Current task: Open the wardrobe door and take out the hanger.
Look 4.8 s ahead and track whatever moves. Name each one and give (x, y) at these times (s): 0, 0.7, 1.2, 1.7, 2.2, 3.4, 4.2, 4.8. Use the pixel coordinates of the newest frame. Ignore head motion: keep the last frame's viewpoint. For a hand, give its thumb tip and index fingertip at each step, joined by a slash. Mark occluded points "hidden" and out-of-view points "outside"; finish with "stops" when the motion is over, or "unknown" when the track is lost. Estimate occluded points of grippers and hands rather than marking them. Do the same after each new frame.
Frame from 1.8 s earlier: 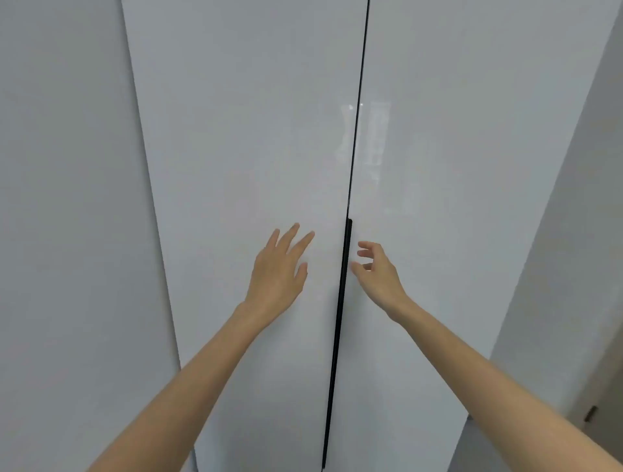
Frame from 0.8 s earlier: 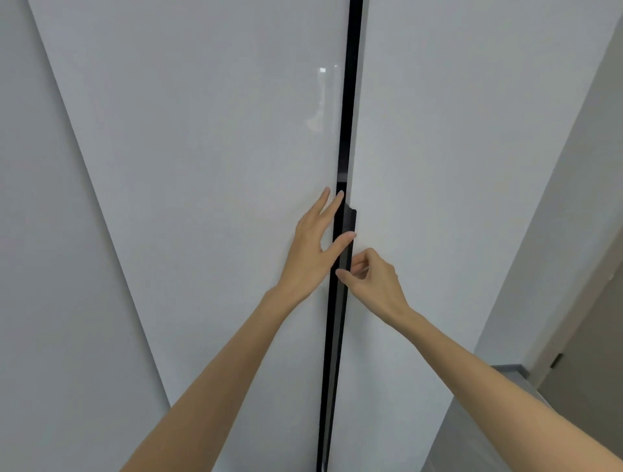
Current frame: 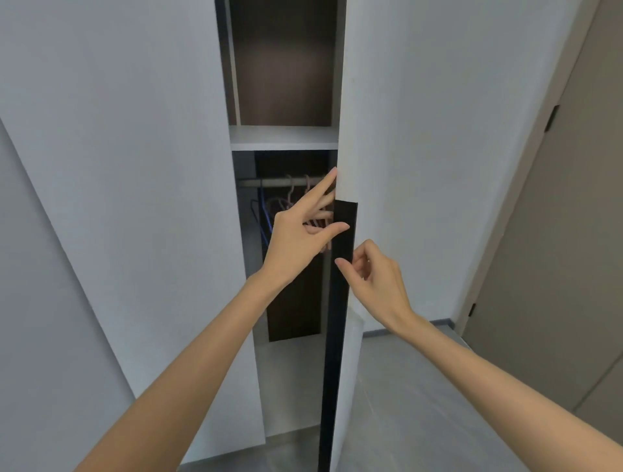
white wardrobe door with black handle: (358, 224) (430, 259) (432, 215) stops
plain white wardrobe door: (151, 214) (151, 214) (151, 214) (151, 214) (154, 195) (143, 246) (13, 290) outside
left hand: (344, 225)/(326, 169) (516, 234)/(513, 182) (367, 191)/(370, 161) (212, 190)/(195, 159) (190, 202)/(180, 174) (171, 210)/(128, 169) outside outside
right hand: (337, 260)/(351, 265) (499, 269)/(509, 267) (426, 252)/(422, 243) (266, 229)/(263, 213) (230, 213)/(233, 203) (181, 287)/(177, 259) (14, 399)/outside outside

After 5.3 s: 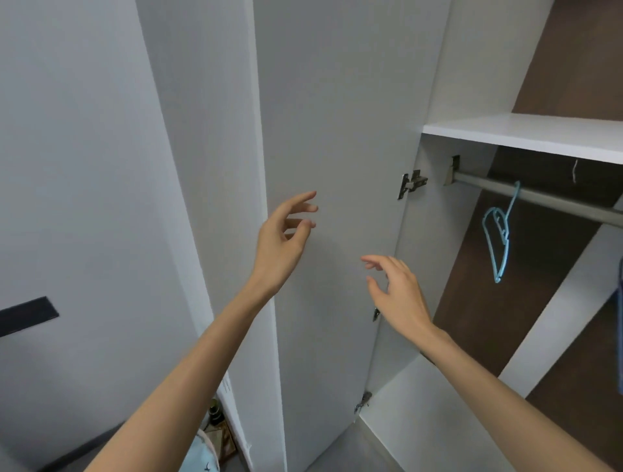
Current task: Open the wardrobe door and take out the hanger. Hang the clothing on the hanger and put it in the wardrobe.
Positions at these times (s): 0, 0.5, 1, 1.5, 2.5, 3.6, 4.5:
dark blue hanger: (620, 321) (620, 321) (620, 321) (606, 335) outside outside outside
left hand: (302, 224)/(316, 193) (443, 231)/(460, 211) (469, 231)/(480, 213) (574, 246)/(590, 229) (588, 271)/(613, 253) outside (110, 468)/(123, 465)
right hand: (370, 279)/(362, 258) (501, 259)/(512, 240) (503, 247)/(508, 239) outside outside outside outside

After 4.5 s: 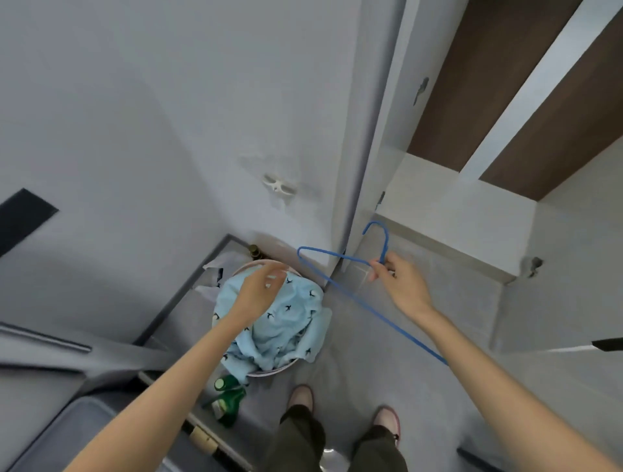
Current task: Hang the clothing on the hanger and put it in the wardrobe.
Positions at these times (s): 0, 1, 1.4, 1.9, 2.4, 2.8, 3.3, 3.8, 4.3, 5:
dark blue hanger: (365, 282) (365, 314) (367, 311) (393, 278) (397, 268) (386, 262) (442, 233) (463, 234) (500, 223) (436, 97)
light blue bird-print pants: (274, 321) (256, 315) (262, 316) (282, 311) (279, 302) (287, 303) (336, 267) (346, 259) (347, 254) (330, 238)
left hand: (282, 274)/(290, 269) (314, 309)/(316, 302) (304, 286)/(304, 289) (279, 215)/(282, 218) (285, 206)/(285, 212) (316, 206)/(316, 212) (388, 156)/(384, 164) (471, 213)/(474, 217) (511, 198)/(489, 161) (400, 85)/(404, 48)
right hand: (373, 261)/(371, 272) (359, 307)/(353, 308) (365, 306)/(358, 309) (417, 251)/(408, 277) (450, 252)/(437, 282) (431, 252)/(418, 276) (542, 222)/(513, 247) (571, 211)/(532, 236) outside/(605, 202) (379, 271)/(377, 240)

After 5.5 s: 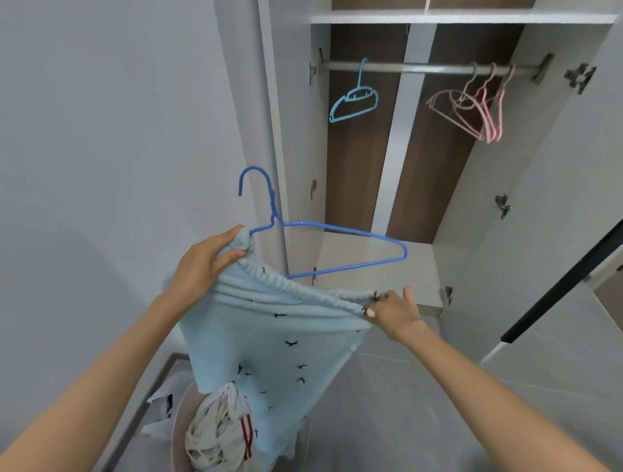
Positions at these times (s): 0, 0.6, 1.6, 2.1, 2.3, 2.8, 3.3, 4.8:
dark blue hanger: (287, 243) (295, 232) (323, 212) (368, 217) (367, 218) (364, 204) (390, 225) (382, 203)
light blue bird-print pants: (273, 341) (294, 314) (326, 310) (353, 315) (355, 317) (349, 304) (356, 314) (375, 324)
left hand: (242, 251)/(244, 229) (252, 238)/(253, 227) (289, 212)/(293, 206) (257, 212)/(264, 205) (285, 227)/(286, 215) (279, 205)/(280, 215) (310, 211)/(312, 221) (377, 226)/(362, 256)
right hand: (375, 309)/(374, 312) (354, 246)/(358, 238) (341, 225)/(356, 228) (393, 223)/(395, 237) (394, 224)/(397, 240) (442, 237)/(448, 245) (384, 221)/(399, 236) (387, 192)/(376, 202)

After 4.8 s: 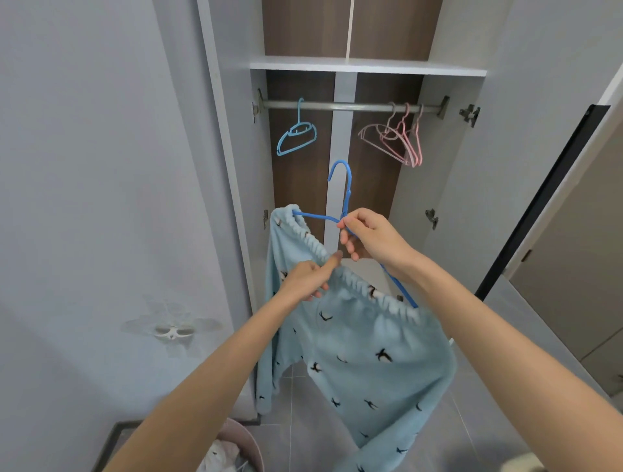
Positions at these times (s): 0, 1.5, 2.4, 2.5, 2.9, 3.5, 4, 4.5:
dark blue hanger: (343, 229) (377, 135) (363, 132) stops
light blue bird-print pants: (350, 341) (373, 204) (353, 187) (352, 188) (353, 189) (351, 193) (350, 200) (348, 195)
left hand: (339, 249)/(329, 278) (362, 153)/(363, 151) (352, 142)/(353, 140) (351, 143)/(353, 140) (351, 145)/(354, 142) (346, 179)/(347, 179) (356, 212)/(355, 221) (345, 196)/(342, 194)
right hand: (345, 218)/(338, 228) (375, 125)/(371, 127) (362, 121)/(357, 123) (361, 123)/(356, 126) (362, 128)/(358, 128) (355, 150)/(358, 152) (357, 156)/(359, 157) (358, 156)/(362, 153)

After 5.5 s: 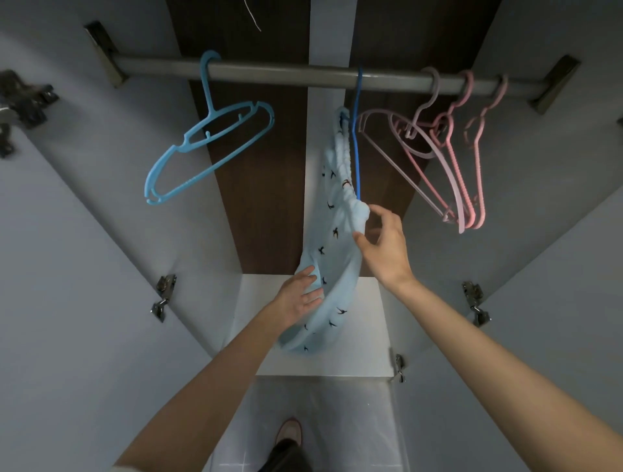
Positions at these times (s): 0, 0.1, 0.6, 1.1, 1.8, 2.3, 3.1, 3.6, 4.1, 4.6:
light blue hanger: (209, 144) (209, 144) (209, 144) (209, 144) (206, 122) (201, 173) outside outside outside outside
left hand: (316, 278)/(315, 269) (315, 278)/(313, 268) (226, 235)/(230, 215) (171, 135)/(152, 110) (173, 129)/(180, 129) (161, 193)/(169, 188) outside outside outside outside
right hand: (355, 230)/(369, 205) (364, 232)/(375, 206) (320, 211)/(313, 193) (237, 155)/(230, 141) (239, 133)/(234, 118) (228, 170)/(228, 152) outside outside outside outside

